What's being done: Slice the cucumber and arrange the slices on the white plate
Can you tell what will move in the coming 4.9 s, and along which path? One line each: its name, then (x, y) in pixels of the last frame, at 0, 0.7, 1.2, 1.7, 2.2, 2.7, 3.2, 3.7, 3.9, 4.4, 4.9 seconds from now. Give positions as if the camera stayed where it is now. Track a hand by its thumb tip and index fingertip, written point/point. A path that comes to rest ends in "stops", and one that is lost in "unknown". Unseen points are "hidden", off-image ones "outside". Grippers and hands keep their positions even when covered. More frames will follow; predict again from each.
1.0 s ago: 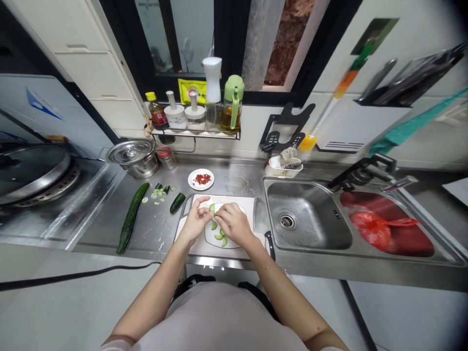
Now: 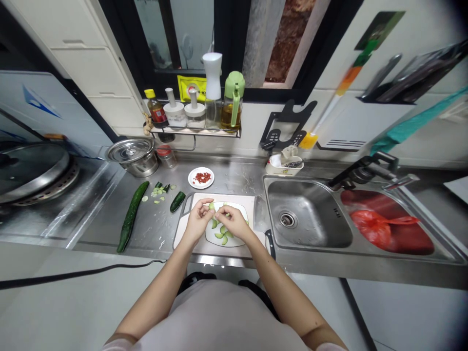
left hand: (216, 210)/(212, 201) (209, 217)/(206, 215) (207, 220)/(206, 218) (205, 220)/(206, 217) (210, 215)/(209, 215) (210, 217)/(209, 216) stops
right hand: (216, 212)/(218, 217) (219, 215)/(218, 215) (218, 216)/(218, 216) (219, 215)/(218, 216) (221, 215)/(221, 214) (217, 219)/(216, 221) (218, 220)/(216, 222) (222, 220)/(221, 220) (223, 220)/(222, 221) (223, 220)/(222, 220) (243, 220)/(240, 218)

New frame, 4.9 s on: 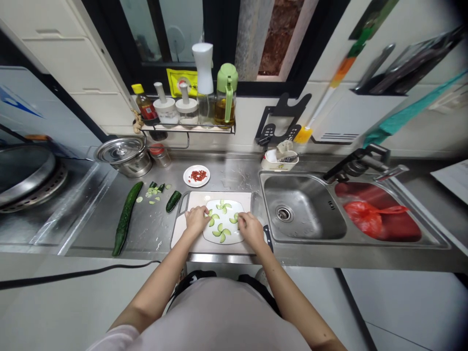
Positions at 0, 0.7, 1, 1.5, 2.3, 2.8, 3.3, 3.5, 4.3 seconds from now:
left hand: (209, 217)/(207, 215) (209, 216)/(207, 214) (203, 214)/(200, 210) (210, 223)/(210, 218) (197, 217)/(197, 213) (198, 219)/(197, 215) (195, 217)/(194, 214) (193, 219)/(193, 216) (191, 216)/(191, 214)
right hand: (240, 217)/(238, 215) (248, 222)/(245, 220) (253, 224)/(249, 221) (251, 225)/(247, 223) (246, 215)/(244, 217) (217, 174)/(215, 176) (209, 170)/(207, 172) stops

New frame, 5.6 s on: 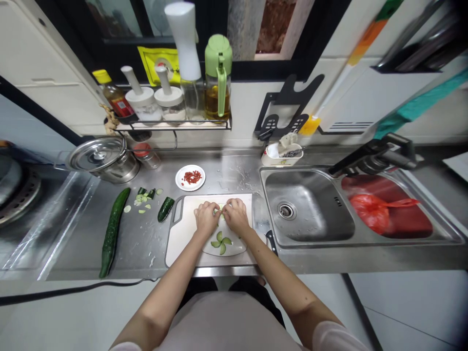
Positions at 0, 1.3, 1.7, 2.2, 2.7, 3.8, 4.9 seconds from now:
small red chili piece: hidden hidden hidden hidden (196, 173) (228, 212) (237, 223)
left hand: (220, 210)/(218, 210) (195, 215)/(195, 214) (192, 210)/(192, 208) (197, 180)/(199, 178) (201, 176)/(203, 177) (228, 213)/(227, 208) (233, 226)/(235, 223)
right hand: (224, 211)/(223, 212) (243, 214)/(241, 216) (240, 223)/(238, 225) (240, 227)/(237, 229) (242, 231)/(239, 232) (233, 211)/(232, 212) (240, 227)/(239, 229)

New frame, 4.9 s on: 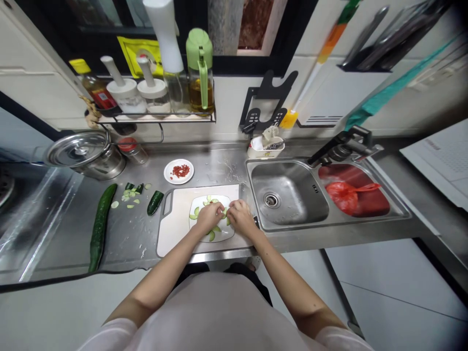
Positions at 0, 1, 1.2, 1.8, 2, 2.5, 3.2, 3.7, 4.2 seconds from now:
left hand: (222, 213)/(224, 211) (223, 213)/(226, 212) (223, 213)/(226, 212) (223, 213)/(226, 211) (222, 212)/(224, 210) (205, 216)/(204, 214) (197, 216)/(196, 214) (191, 215)/(190, 213) (189, 212)/(188, 211)
right hand: (228, 214)/(227, 216) (229, 214)/(228, 216) (229, 214)/(229, 216) (231, 213)/(230, 214) (233, 210)/(232, 212) (239, 202)/(236, 203) (189, 175)/(188, 176) (181, 173)/(179, 173) (185, 170)/(184, 171)

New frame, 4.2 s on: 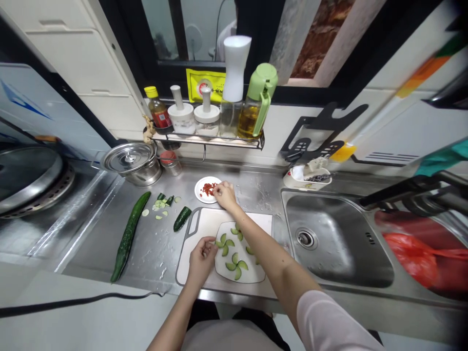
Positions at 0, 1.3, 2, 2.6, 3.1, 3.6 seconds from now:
small red chili piece: (214, 190) (235, 266) (236, 266) stops
left hand: (218, 244)/(215, 240) (228, 263)/(229, 259) (233, 264)/(232, 262) (231, 262)/(231, 260) (228, 257)/(228, 255) (229, 257)/(231, 255)
right hand: (216, 191)/(214, 192) (238, 266)/(235, 265) (239, 265)/(237, 265) (244, 259)/(243, 260) (258, 237)/(254, 235) (235, 196)/(232, 197)

